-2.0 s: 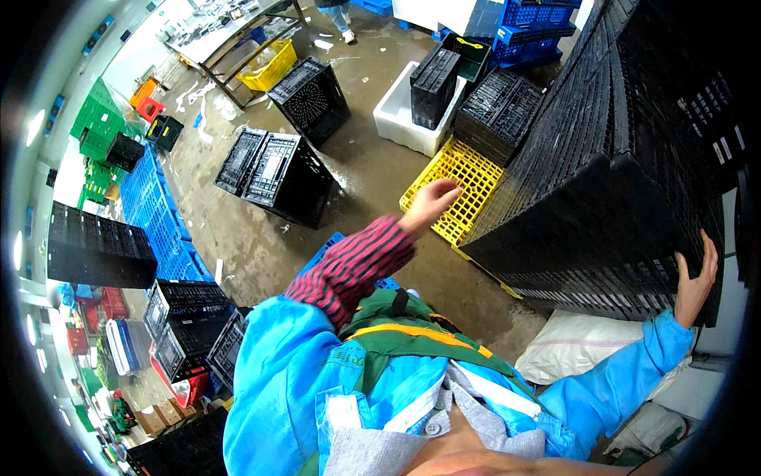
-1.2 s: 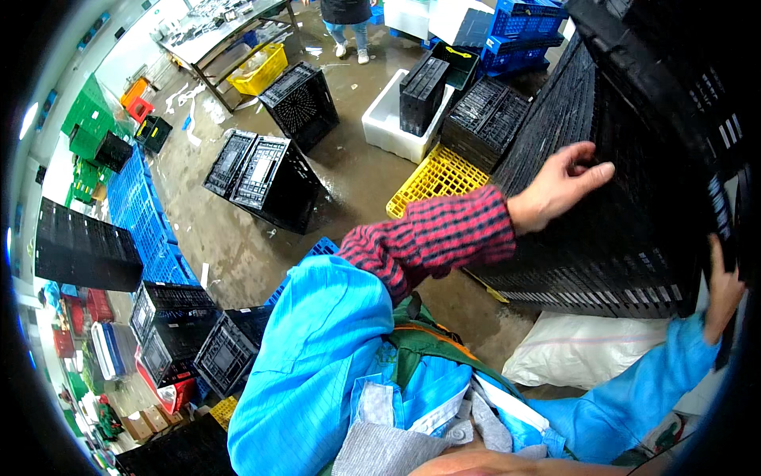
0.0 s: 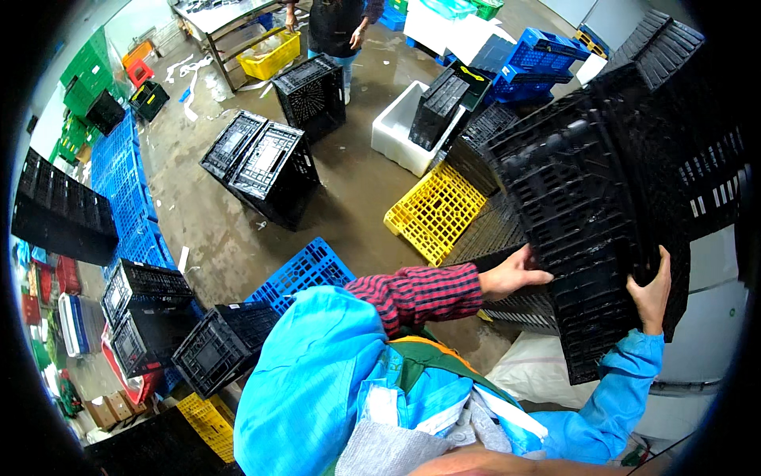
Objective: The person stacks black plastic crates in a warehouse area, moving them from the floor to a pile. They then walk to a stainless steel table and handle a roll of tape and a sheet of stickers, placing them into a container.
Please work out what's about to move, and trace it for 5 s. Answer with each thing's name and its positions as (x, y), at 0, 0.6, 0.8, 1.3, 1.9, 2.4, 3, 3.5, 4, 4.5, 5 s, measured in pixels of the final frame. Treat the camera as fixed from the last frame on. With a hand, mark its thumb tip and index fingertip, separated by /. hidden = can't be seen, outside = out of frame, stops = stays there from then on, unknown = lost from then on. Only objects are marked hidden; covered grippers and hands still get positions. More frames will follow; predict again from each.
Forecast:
black folding plastic crate: (583, 214) (400, 213) (318, 232) (185, 249) (153, 211) (177, 207) (210, 211) (203, 208) (208, 210) (266, 167) (312, 197)
left hand: (553, 276)/(558, 245) (373, 255)/(388, 256) (304, 251)/(315, 251) (185, 301)/(193, 308) (138, 334)/(156, 342) (166, 338)/(182, 350) (161, 366)/(173, 363) (152, 354)/(170, 364) (149, 308)/(172, 317) (230, 259)/(231, 266) (269, 268)/(265, 279)
right hand: (638, 276)/(663, 243) (415, 249)/(401, 212) (333, 260)/(313, 228) (241, 232)/(248, 223) (269, 213)/(273, 194) (242, 246)/(231, 227) (257, 245)/(247, 233) (252, 223)/(243, 215) (318, 267)/(304, 261) (297, 135)/(291, 129) (325, 176)/(318, 182)

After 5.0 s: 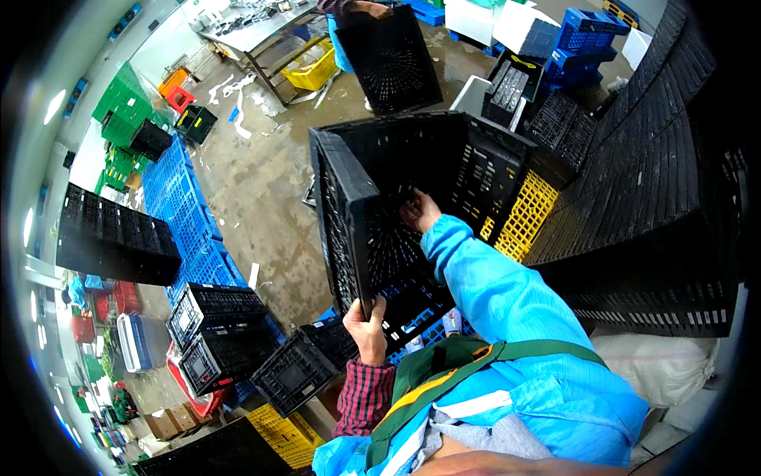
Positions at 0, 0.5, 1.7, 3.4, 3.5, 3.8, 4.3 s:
black folding plastic crate: (410, 214) (394, 212) (380, 280) (386, 283) (388, 283) (390, 284) (384, 278)
left hand: (381, 298)/(377, 310) (356, 302)/(356, 310) (347, 334)/(358, 326) (349, 328)/(358, 323) (349, 328)/(359, 323) (348, 330)/(359, 323) (345, 324)/(355, 319)
right hand: (416, 189)/(408, 196) (421, 194)/(409, 191) (445, 258)/(431, 268) (456, 264)/(452, 281) (457, 264)/(453, 281) (461, 268)/(454, 281) (456, 265)/(445, 274)

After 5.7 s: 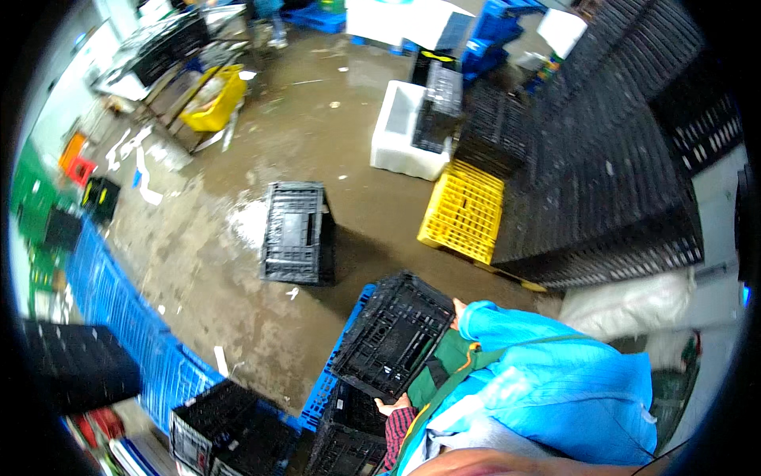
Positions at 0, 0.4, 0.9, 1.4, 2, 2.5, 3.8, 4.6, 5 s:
black folding plastic crate: (392, 336) (382, 338) (384, 336) (366, 323) (411, 287) (431, 285) (378, 331) stops
left hand: (367, 399)/(371, 388) (365, 398)/(370, 386) (369, 395)/(371, 383) (376, 384)/(372, 378) (386, 368)/(387, 361) (364, 369)/(369, 367) (366, 394)/(376, 389) (354, 393)/(360, 382) (356, 396)/(361, 386)
right hand: (442, 298)/(437, 306) (439, 302)/(434, 308) (423, 341)/(414, 331) (378, 337)/(374, 326) (522, 270)/(508, 268) (561, 276)/(544, 259) (412, 356)/(401, 352) stops

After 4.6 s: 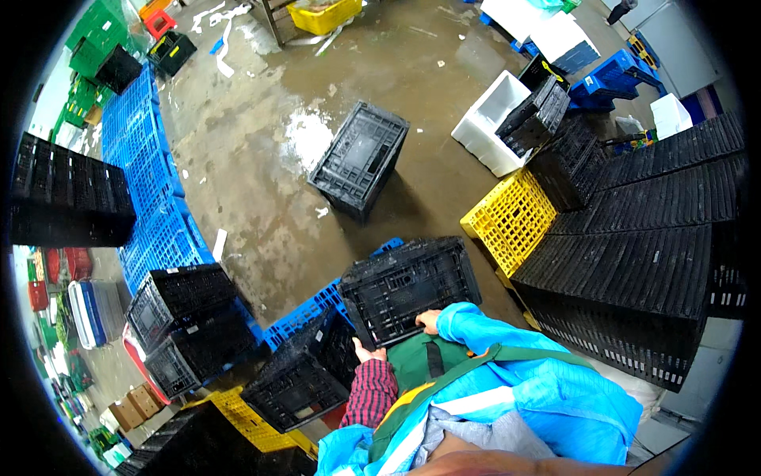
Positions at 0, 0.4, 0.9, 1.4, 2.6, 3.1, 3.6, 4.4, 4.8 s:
black folding plastic crate: (409, 292) (407, 292) (410, 293) (409, 264) (496, 289) (422, 308) (377, 286) (379, 275) (417, 264)
left hand: (351, 336)/(362, 328) (353, 339)/(362, 332) (361, 348)/(374, 344) (392, 369)/(395, 365) (322, 365)/(322, 363) (440, 295)/(424, 290) (421, 291)/(416, 281) (413, 376)/(407, 373) (401, 397)/(396, 395)
right hand: (426, 332)/(417, 324) (425, 333)/(418, 324) (422, 332)/(422, 322) (411, 299)/(413, 287) (587, 241)/(579, 241) (689, 179)/(692, 173) (459, 322)/(453, 318) (411, 274)/(409, 279) (441, 235)/(446, 246)

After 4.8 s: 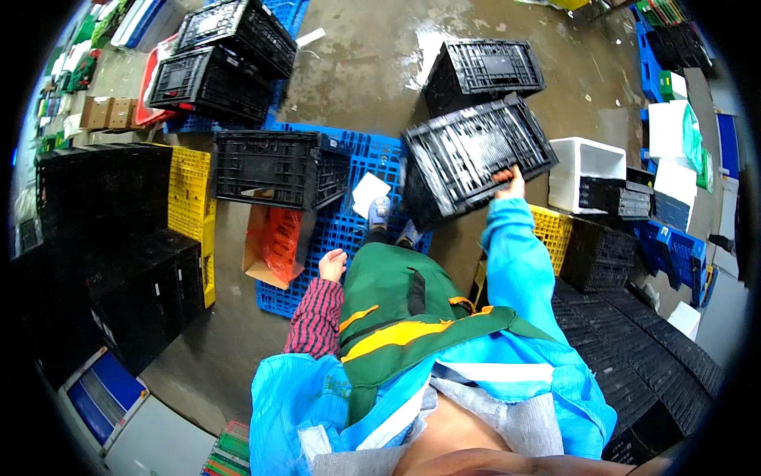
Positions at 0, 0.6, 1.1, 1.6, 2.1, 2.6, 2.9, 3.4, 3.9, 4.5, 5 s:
black folding plastic crate: (476, 161) (549, 183) (602, 26) outside outside outside outside outside outside hidden outside
black folding plastic crate: (281, 169) (281, 169) (281, 169) (259, 134) (263, 70) (290, 29) outside outside outside outside outside
left hand: (344, 253)/(341, 249) (281, 217)/(278, 221) (254, 171)/(263, 175) (259, 102)/(267, 107) (298, 12)/(302, 17) outside outside outside outside outside outside
right hand: (513, 160)/(509, 170) (612, 168)/(604, 168) unknown

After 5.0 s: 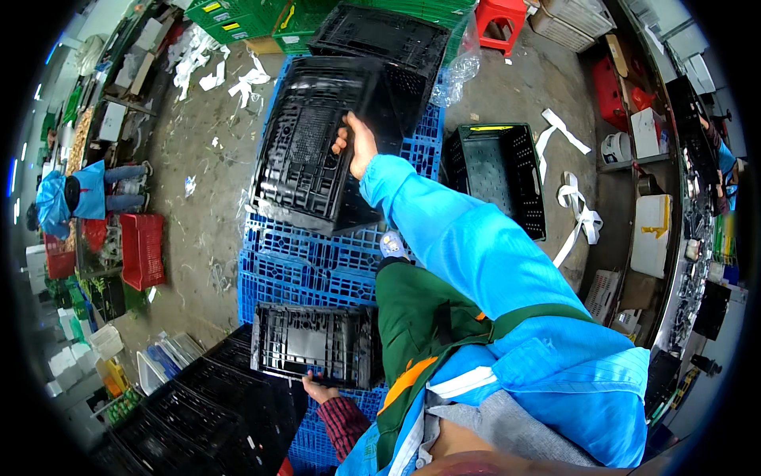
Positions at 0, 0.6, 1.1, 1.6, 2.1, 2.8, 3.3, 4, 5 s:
black folding plastic crate: (315, 345) (279, 236) (286, 224) (286, 224) (286, 224) (286, 224) hidden hidden hidden
left hand: (307, 373)/(308, 373) (273, 263)/(277, 260) (348, 356)/(343, 351) (462, 416)/(464, 414) (491, 440)/(491, 440) outside outside outside outside
right hand: (350, 116)/(343, 122) (314, 158)/(315, 164) (273, 211)/(284, 192) (403, 305)/(412, 307) (372, 428)/(373, 424) (321, 439)/(324, 438) outside outside outside

